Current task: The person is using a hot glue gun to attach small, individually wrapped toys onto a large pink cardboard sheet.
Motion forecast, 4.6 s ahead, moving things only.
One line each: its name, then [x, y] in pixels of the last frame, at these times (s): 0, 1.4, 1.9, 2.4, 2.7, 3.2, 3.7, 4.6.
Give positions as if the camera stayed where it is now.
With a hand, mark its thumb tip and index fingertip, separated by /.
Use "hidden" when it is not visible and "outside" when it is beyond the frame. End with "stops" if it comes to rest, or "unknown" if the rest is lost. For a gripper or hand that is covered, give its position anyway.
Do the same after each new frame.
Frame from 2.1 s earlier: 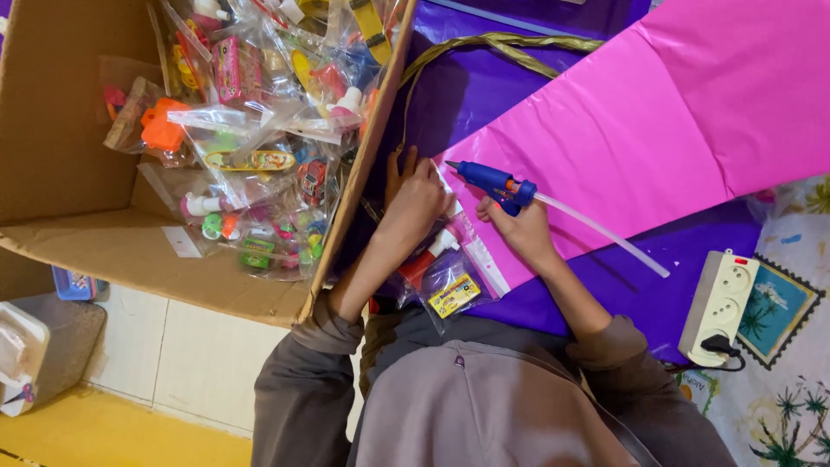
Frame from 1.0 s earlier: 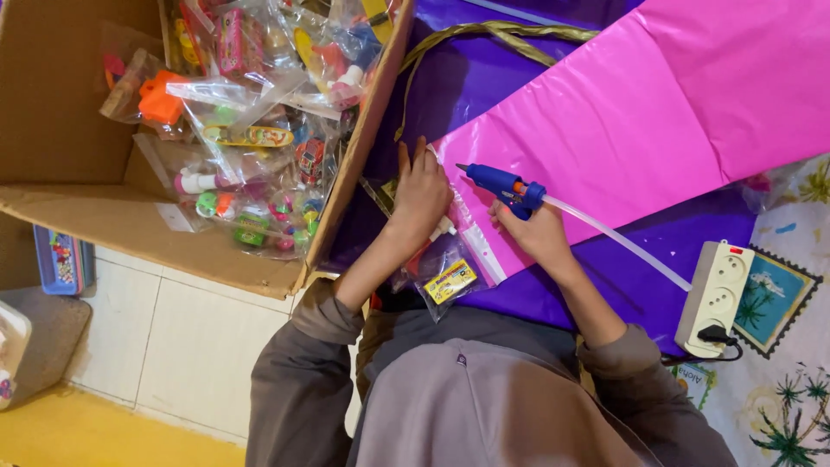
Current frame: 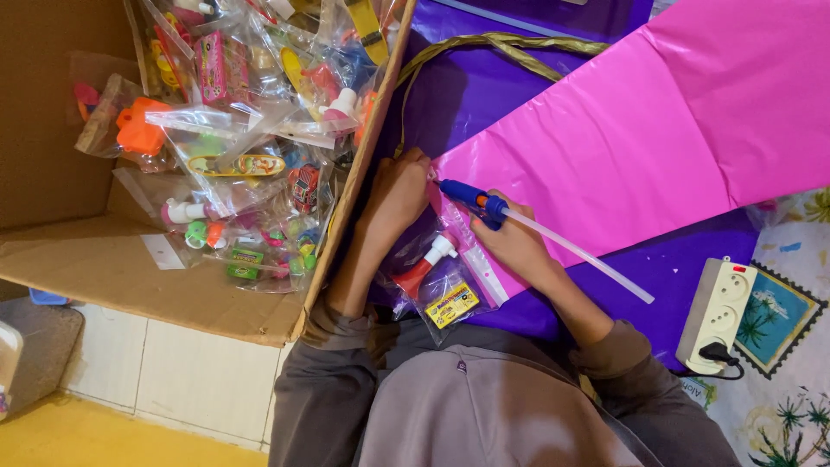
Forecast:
blue hot glue gun: [475, 201] [490, 209] [503, 212] [502, 215] [504, 214] [507, 211] [508, 214] [483, 214]
left hand: [420, 187]/[425, 176] [432, 199]/[432, 180] [443, 211]/[433, 177] [445, 222]/[429, 181] [443, 225]/[427, 181] [441, 229]/[433, 187] [435, 229]/[431, 191] [432, 195]/[431, 194]
right hand: [468, 222]/[478, 215] [484, 234]/[496, 220] [494, 239]/[504, 222] [490, 236]/[499, 222] [496, 232]/[502, 231] [498, 230]/[498, 234] [500, 233]/[500, 234] [475, 232]/[483, 223]

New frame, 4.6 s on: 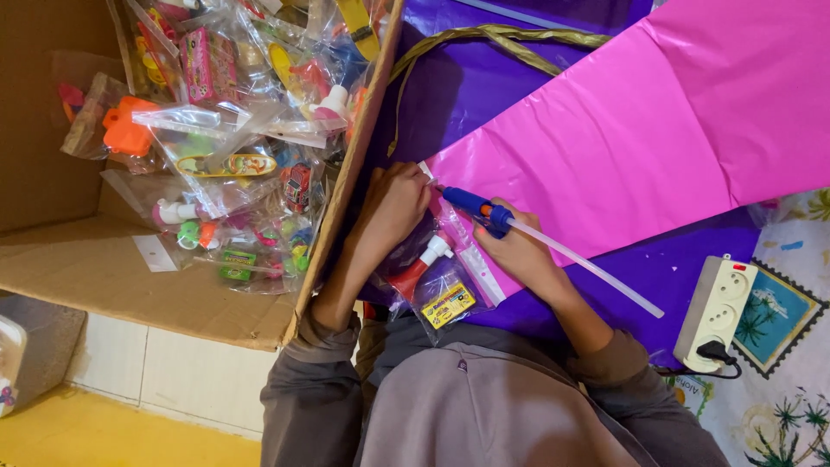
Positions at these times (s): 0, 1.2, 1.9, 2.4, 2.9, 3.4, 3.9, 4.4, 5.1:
blue hot glue gun: [480, 210] [477, 214] [502, 215] [507, 218] [510, 220] [499, 228] [482, 221] stops
left hand: [428, 190]/[427, 189] [430, 190]/[428, 189] [432, 208]/[431, 195] [438, 220]/[433, 190] [441, 219]/[435, 196] [429, 200]/[430, 198] stops
right hand: [471, 228]/[480, 220] [474, 235]/[489, 229] [488, 239]/[501, 220] [493, 241]/[502, 229] [500, 240]/[505, 240] [489, 245]/[497, 242] [478, 238]/[490, 233] stops

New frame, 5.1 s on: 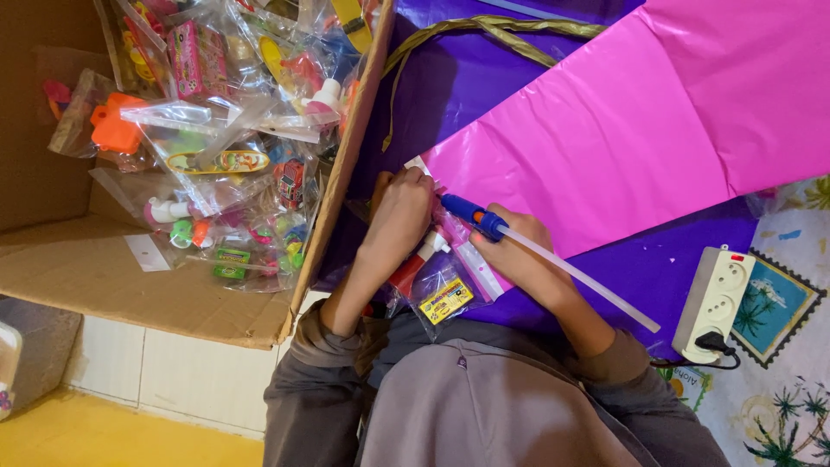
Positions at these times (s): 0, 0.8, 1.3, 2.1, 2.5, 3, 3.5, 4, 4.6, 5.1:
blue hot glue gun: [476, 217] [506, 219] [509, 220] [498, 225] [480, 219] [477, 219] [481, 221] stops
left hand: [422, 197]/[427, 193] [432, 203]/[434, 197] [436, 210]/[431, 192] [439, 199]/[431, 193] [434, 200]/[431, 195] stops
right hand: [471, 236]/[489, 232] [496, 240]/[507, 231] [500, 244]/[510, 223] [493, 242]/[501, 235] [478, 238]/[486, 230] [475, 240]/[490, 236] [476, 240]/[492, 240] stops

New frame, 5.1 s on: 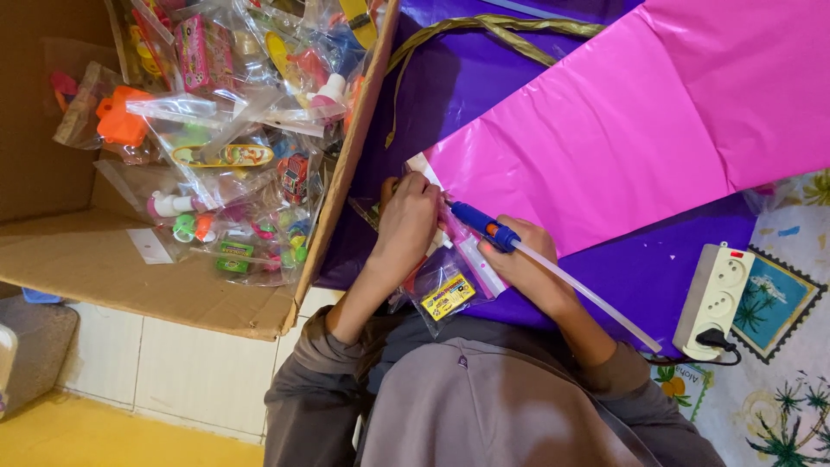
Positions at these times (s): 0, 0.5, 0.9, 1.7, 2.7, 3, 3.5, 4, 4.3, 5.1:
blue hot glue gun: [486, 226] [491, 227] [498, 229] [495, 230] [488, 226] [488, 227] [490, 231] [520, 222] [531, 222] [540, 207]
left hand: [436, 202]/[437, 195] [438, 211]/[439, 193] [438, 210]/[442, 199] [439, 202]/[435, 203] [439, 206]/[440, 204] [438, 209]/[439, 205] [440, 216]/[443, 210] stops
right hand: [481, 243]/[498, 243] [486, 246]/[502, 241] [488, 248]/[501, 244] [484, 248]/[497, 243] [482, 245]/[498, 242] [484, 248]/[501, 245] [481, 249]/[500, 244] [500, 238]/[505, 236] [500, 232]/[495, 236] [515, 234]/[508, 235]

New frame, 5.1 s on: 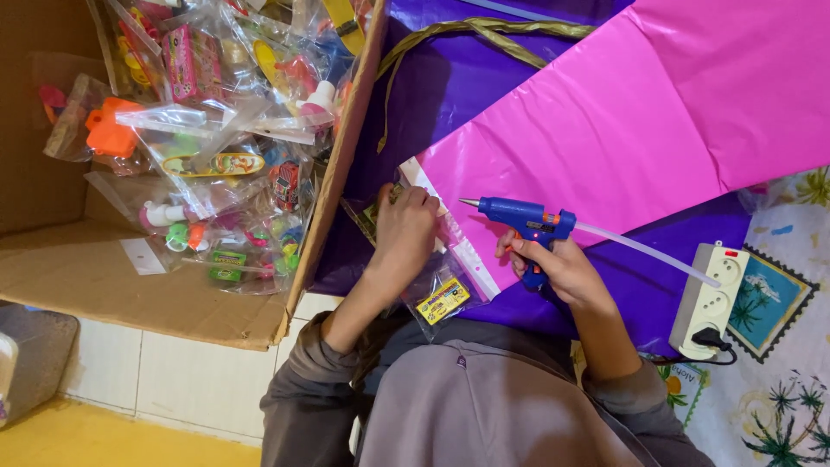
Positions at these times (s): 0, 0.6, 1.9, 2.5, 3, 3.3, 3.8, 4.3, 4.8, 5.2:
blue hot glue gun: [525, 222] [498, 233] [499, 245] [526, 256] [534, 275] stops
left hand: [436, 221]/[434, 207] [435, 216]/[436, 211] [440, 221]/[439, 209] [440, 210]/[437, 199] [434, 201]/[428, 189] [433, 206]/[430, 183] [431, 194]/[429, 174] [430, 198]/[428, 173] [433, 195]/[428, 172] [427, 203]/[427, 189]
right hand: [511, 237]/[503, 238] [493, 255]/[492, 254] [515, 268]/[510, 237] [567, 272]/[543, 250] [585, 294]/[554, 253] [504, 247]/[483, 218] [465, 221]/[439, 198] [470, 229]/[445, 205] [447, 224]/[435, 202] [473, 228]/[467, 215]

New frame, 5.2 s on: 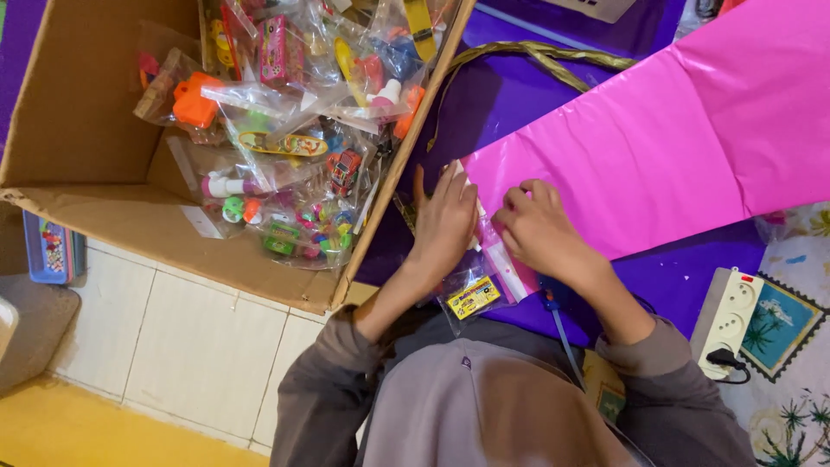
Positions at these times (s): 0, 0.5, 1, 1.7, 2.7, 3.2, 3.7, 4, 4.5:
clear packet of multicolored small toys: hidden hidden hidden [318, 206] [319, 196] [458, 220] [486, 206] [499, 203] [496, 187]
left hand: [471, 200]/[473, 188] [295, 304]/[311, 299] [225, 307]/[282, 277] [243, 309]/[282, 282] [306, 375]/[342, 334] [464, 246]/[456, 225] [474, 217]/[471, 216] [486, 210]/[482, 210] [479, 203]/[479, 200]
right hand: [508, 230]/[503, 218] [500, 219]/[481, 217] [353, 272]/[323, 261] [335, 221]/[342, 208] [345, 183]/[328, 159] [485, 223]/[482, 202] [516, 233]/[519, 191] [521, 232]/[521, 227] [560, 200]/[570, 164]

